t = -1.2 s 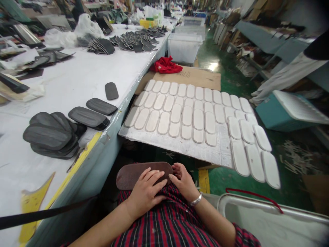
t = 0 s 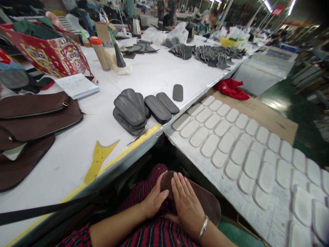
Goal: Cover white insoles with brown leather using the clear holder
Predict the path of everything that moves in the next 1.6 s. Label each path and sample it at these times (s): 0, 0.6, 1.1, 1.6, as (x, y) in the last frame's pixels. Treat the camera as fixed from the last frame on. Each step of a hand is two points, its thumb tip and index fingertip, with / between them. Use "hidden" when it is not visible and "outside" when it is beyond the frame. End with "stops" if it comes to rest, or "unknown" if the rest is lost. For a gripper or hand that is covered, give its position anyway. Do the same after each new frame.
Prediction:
left hand: (166, 191)/(166, 173) (169, 186)/(170, 173) (173, 193)/(172, 176) (168, 183)/(171, 173)
right hand: (166, 214)/(171, 180) (196, 202)/(199, 182) (171, 204)/(177, 182) (206, 223)/(220, 197)

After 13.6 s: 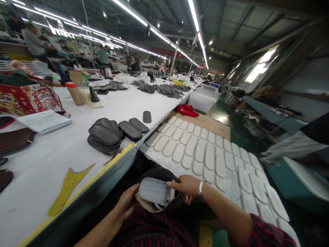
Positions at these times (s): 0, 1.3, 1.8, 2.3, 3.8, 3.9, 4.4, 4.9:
open brown leather cover: (163, 174) (162, 205) (168, 184) (164, 204) stops
clear oval holder with metal hinge: (156, 191) (163, 193) stops
right hand: (169, 183)/(177, 193) (180, 193)/(186, 195) (191, 203)/(190, 208) (183, 190)/(184, 193) (189, 206)/(187, 212) (189, 205)/(187, 211) (190, 207)/(188, 212) (189, 199)/(187, 210)

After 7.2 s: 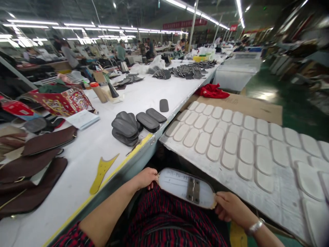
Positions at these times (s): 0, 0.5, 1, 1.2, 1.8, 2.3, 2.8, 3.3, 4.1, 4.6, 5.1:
left hand: (158, 180)/(158, 181) (162, 170)/(159, 182) (161, 174)/(156, 179) (161, 176)/(157, 178) (163, 175)/(157, 176) (162, 177)/(158, 181) (161, 176)/(157, 181) (161, 175)/(156, 181) (159, 175)/(155, 181) (167, 171)/(164, 174) (167, 170)/(162, 175)
right hand: (215, 197)/(215, 206) (212, 196)/(216, 208) (213, 197)/(214, 209) (213, 196)/(213, 209) (214, 198)/(214, 211) (222, 190)/(217, 203) (218, 195)/(217, 205) (218, 199)/(217, 206) (215, 201)/(217, 209) (212, 191)/(216, 200) (214, 188)/(217, 199)

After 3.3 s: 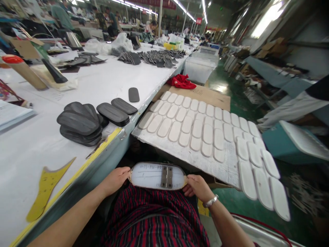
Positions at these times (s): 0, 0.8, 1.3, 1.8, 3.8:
open brown leather cover: (157, 189) (159, 191) (159, 190) (157, 188) (174, 189)
left hand: (132, 172)/(127, 179) (129, 173)/(125, 180) (138, 166)/(136, 170) (139, 165)/(134, 172) unknown
right hand: (186, 180)/(185, 186) (184, 182)/(186, 188) (181, 175)/(185, 181) (183, 172)/(186, 181) (196, 181)/(197, 170)

